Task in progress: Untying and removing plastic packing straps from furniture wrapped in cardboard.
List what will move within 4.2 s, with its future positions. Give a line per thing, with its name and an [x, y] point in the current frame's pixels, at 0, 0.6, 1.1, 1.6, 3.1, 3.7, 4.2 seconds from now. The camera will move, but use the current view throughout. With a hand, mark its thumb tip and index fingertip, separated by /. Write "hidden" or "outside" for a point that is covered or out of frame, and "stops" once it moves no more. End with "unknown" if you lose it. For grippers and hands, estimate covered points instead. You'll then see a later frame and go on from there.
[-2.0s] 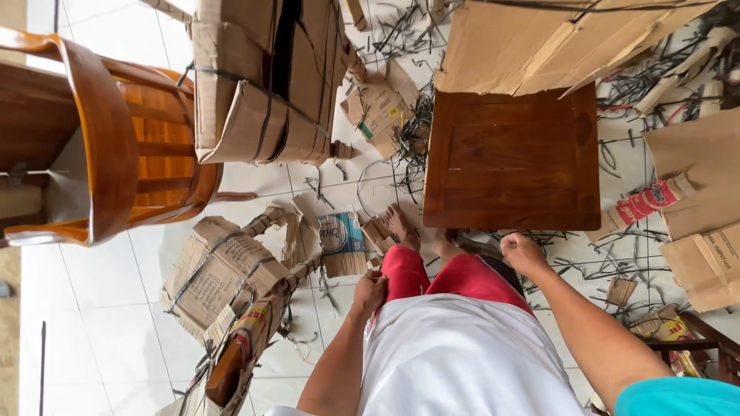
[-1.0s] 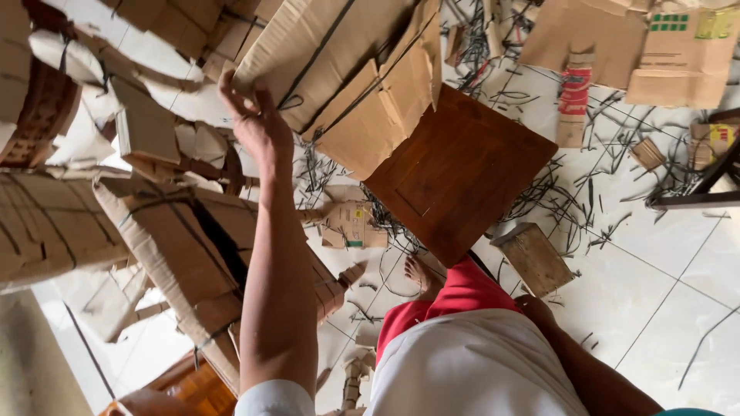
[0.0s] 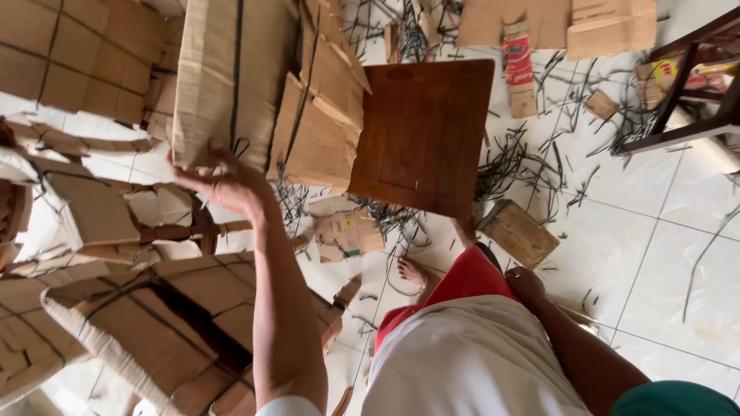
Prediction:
dark wooden chair with cardboard-wrapped backrest: [347, 127] [368, 122] [363, 111] [371, 107] [372, 125] [367, 132] [373, 132]
tangled bundle of dark plastic straps: [501, 169] [501, 169] [501, 169] [501, 169] [489, 166] [515, 180] [572, 182]
left hand: [214, 136]/[171, 149] [235, 163]/[201, 158] [233, 130]/[200, 137] [259, 107]/[228, 112] [486, 193]/[482, 191] [483, 193]/[480, 192] [505, 194]/[493, 196]
right hand: [505, 274]/[505, 273] [526, 220]/[524, 223] [520, 249]/[518, 252] [508, 249]/[505, 249] [467, 175]/[479, 176] [522, 191]/[522, 184] [596, 191]/[597, 187]

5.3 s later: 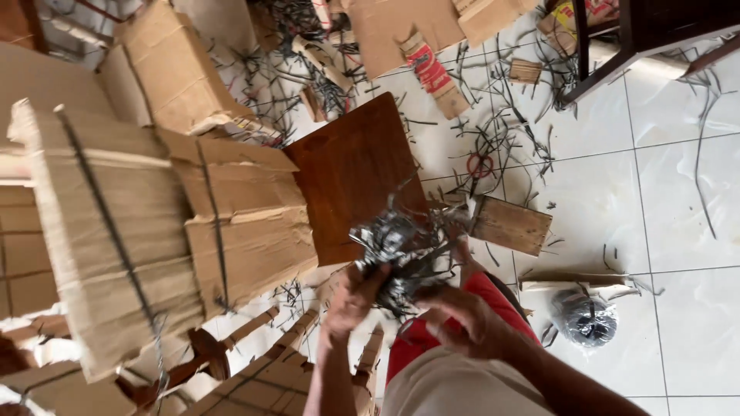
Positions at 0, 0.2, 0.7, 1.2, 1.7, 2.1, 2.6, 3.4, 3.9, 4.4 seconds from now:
tangled bundle of dark plastic straps: [399, 254] [329, 296] outside outside outside outside outside [355, 411] outside [379, 395]
single long dark plastic strap: hidden hidden hidden hidden hidden hidden hidden hidden [326, 388] [295, 367]
left hand: [386, 273]/[391, 281] [327, 270]/[339, 291] [330, 384]/[327, 364] outside/[325, 384] outside/[272, 401] [345, 402]/[340, 379] [345, 402]/[338, 384] outside/[308, 397] outside/[310, 413] outside
right hand: [430, 325]/[416, 304] [439, 311]/[426, 309] [405, 347]/[388, 338] [359, 386]/[356, 379] [379, 374]/[371, 361] [381, 364]/[376, 341] [381, 373]/[360, 351] [384, 331]/[400, 319] [369, 359]/[382, 358] [409, 317]/[407, 314]

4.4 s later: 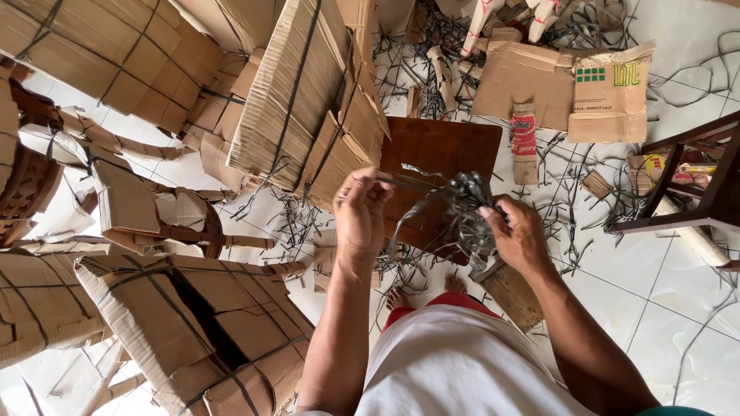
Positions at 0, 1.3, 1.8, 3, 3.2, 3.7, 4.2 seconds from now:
tangled bundle of dark plastic straps: [468, 217] [502, 238] [521, 254] [490, 267] stops
single long dark plastic strap: [416, 183] [398, 211] [402, 188] [384, 142] [345, 112] [276, 21] outside
left hand: [367, 172]/[375, 174] [269, 164]/[280, 166] [275, 79]/[287, 86] [324, 132]/[334, 133] [243, 101]/[254, 106] [191, 39]/[204, 49] outside/[232, 0]
right hand: [487, 210]/[487, 207] [519, 238]/[520, 234] [549, 266]/[556, 264] [457, 157]/[446, 172] [446, 124]/[440, 138] outside/[374, 9] outside

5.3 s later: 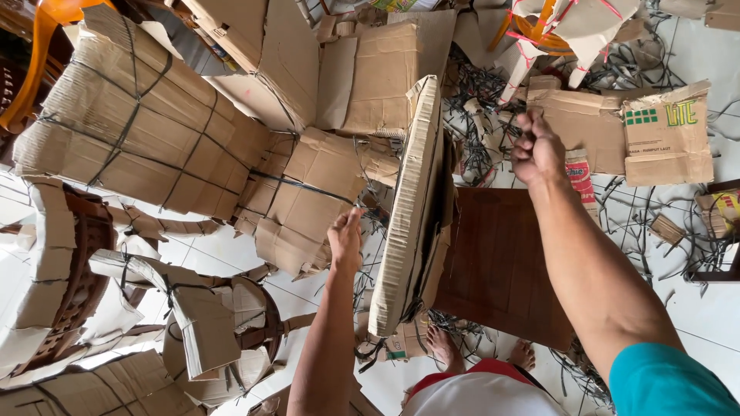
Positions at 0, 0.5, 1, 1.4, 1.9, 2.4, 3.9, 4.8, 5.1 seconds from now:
single long dark plastic strap: [387, 144] [455, 239] [453, 242] [451, 232] [472, 220] [458, 215] [428, 295] [418, 301] [430, 298]
left hand: [356, 210]/[362, 214] [394, 323]/[393, 326] [424, 313]/[427, 321] [417, 317]/[421, 324] [430, 309]/[438, 315] [445, 256]/[454, 258] [402, 318]/[410, 316] [403, 322]/[410, 328] [413, 326]/[418, 333]
right hand: [542, 115]/[530, 109] [488, 247]/[479, 249] [470, 273]/[466, 277] [489, 271]/[479, 265] [493, 237]/[483, 237] [474, 251]/[469, 249] [432, 330]/[422, 332] [432, 302]/[426, 293] [413, 320]/[410, 311]

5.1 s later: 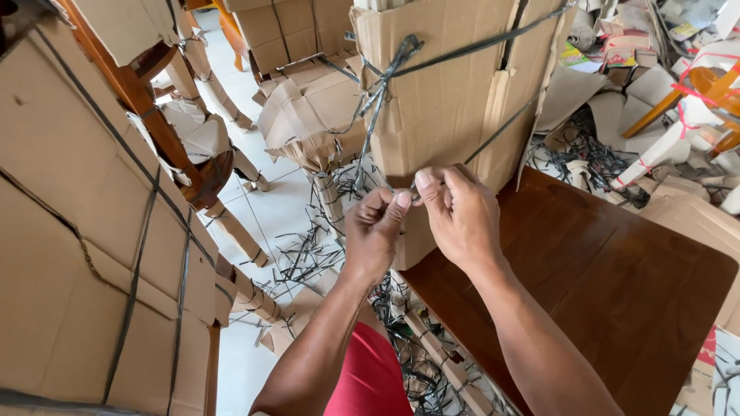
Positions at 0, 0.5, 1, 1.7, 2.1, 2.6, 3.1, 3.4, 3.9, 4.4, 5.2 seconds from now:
single long dark plastic strap: [480, 150] [486, 146] [478, 149] [475, 169] [460, 179] [460, 166] [476, 143] [473, 147] [435, 159] [443, 157] [442, 153]
left hand: [411, 194]/[408, 218] [410, 202]/[406, 222] [416, 198]/[416, 218] [417, 212]/[417, 225] [415, 203]/[422, 222] [413, 203]/[426, 210] [417, 191]/[416, 212] [414, 199]/[414, 217] [359, 173]/[356, 207] [354, 145]/[348, 171] [379, 163]/[387, 175]
right hand: [420, 176]/[421, 176] [417, 185]/[433, 182] [419, 192]/[415, 183] [428, 198]/[423, 190] [431, 217]/[428, 229] [449, 202]/[448, 192] [405, 180]/[415, 184] [412, 175]/[406, 190] [479, 123]/[457, 140] [498, 152]/[482, 158] [461, 151]/[443, 162]

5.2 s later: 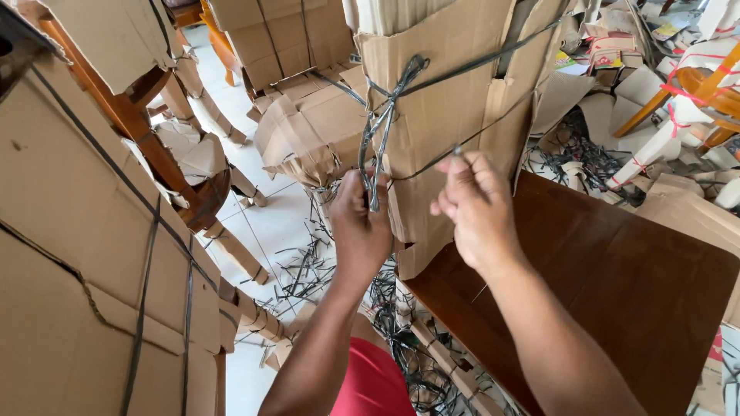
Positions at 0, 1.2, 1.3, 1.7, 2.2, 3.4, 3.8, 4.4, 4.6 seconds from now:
left hand: [378, 172]/[386, 183] [394, 207]/[397, 211] [398, 206]/[399, 211] [387, 195]/[390, 200] [384, 203]/[366, 191] [352, 190]/[364, 193] [346, 173]/[352, 179] [341, 172]/[344, 184] [389, 205]/[374, 188]
right hand: [459, 156]/[441, 168] [403, 211]/[385, 184] [399, 214]/[382, 188] [410, 219]/[385, 186] [399, 210]/[389, 186] [418, 172]/[414, 171] [397, 185]/[396, 188] [421, 186]/[423, 194] [460, 197]/[462, 168]

